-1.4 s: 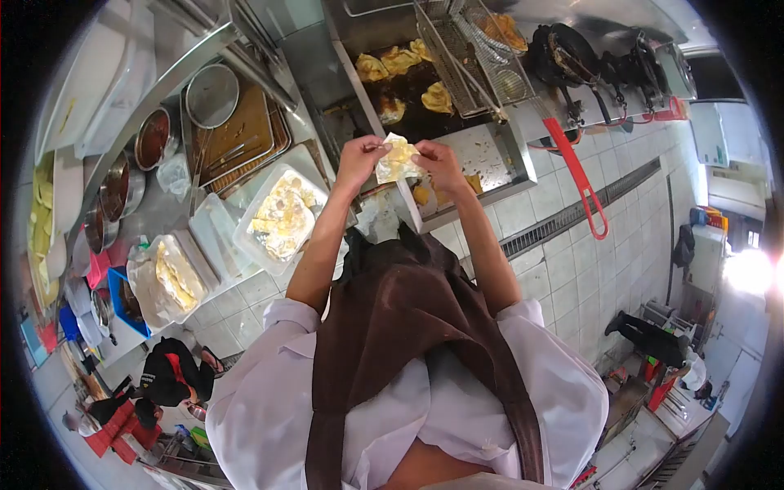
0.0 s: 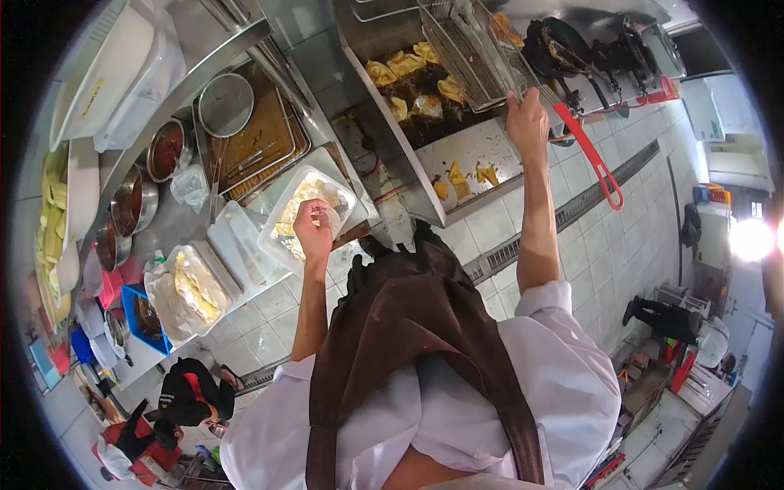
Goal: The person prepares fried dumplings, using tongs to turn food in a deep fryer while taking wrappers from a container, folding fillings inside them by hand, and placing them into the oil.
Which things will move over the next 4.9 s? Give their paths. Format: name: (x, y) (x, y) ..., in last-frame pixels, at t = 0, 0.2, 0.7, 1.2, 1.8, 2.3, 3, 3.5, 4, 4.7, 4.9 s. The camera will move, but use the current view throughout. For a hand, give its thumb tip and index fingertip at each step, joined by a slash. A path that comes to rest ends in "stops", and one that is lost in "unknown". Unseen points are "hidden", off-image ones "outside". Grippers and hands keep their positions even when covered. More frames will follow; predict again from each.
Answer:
metal tongs: (500, 67) (445, 102) (425, 121) (456, 116) (466, 115) (440, 126) (461, 118) (463, 116) (464, 117) (422, 106) (414, 99)
folded yellow dumpling: (426, 107) (426, 107) (426, 107) (438, 99) (443, 96) (438, 100) (446, 96) (451, 95) (451, 98) (453, 109) (453, 109)
folded yellow dumpling: (397, 108) (397, 108) (410, 103) (409, 113) (409, 113) (425, 120) (458, 133) stops
left hand: (321, 212)/(323, 204) (326, 213)/(328, 206) (333, 224)/(335, 217) (358, 232)/(359, 226) (365, 229)/(365, 224) (366, 230)/(367, 224) (367, 229)/(367, 222) (369, 229)/(370, 223) (370, 229)/(371, 224) (367, 237)/(368, 232) (360, 244)/(360, 239)
right hand: (507, 95)/(522, 102) (475, 142)/(482, 135) (454, 147)/(452, 137) (475, 141)/(476, 131) (483, 139)/(484, 134) (465, 152)/(465, 143) (477, 142)/(483, 130) (479, 141)/(483, 133) (483, 137)/(485, 131) (439, 125)/(447, 126) (423, 118)/(428, 126)

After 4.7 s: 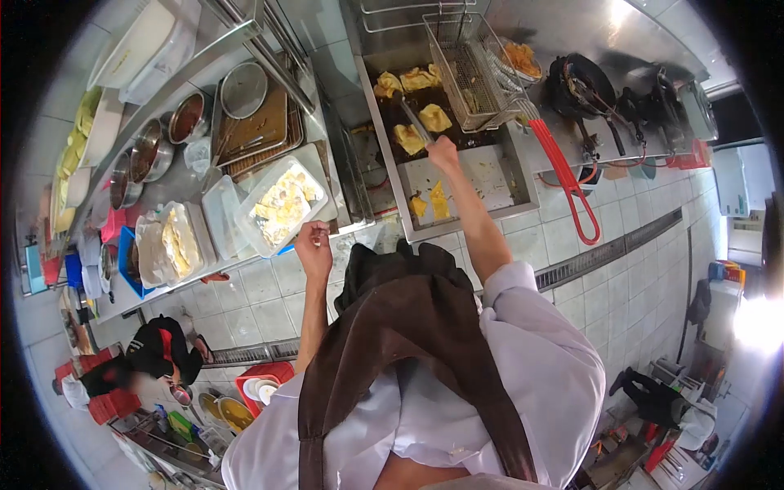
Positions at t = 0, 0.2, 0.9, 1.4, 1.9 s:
metal tongs: (414, 120) (408, 112) (429, 106) (437, 96) (439, 105)
folded yellow dumpling: (414, 80) (414, 80) (419, 79) (429, 68) (412, 78)
right hand: (428, 142)/(438, 144) (415, 133)/(418, 141) (433, 135)/(442, 139) (437, 127)/(445, 120) (437, 134)/(445, 137)

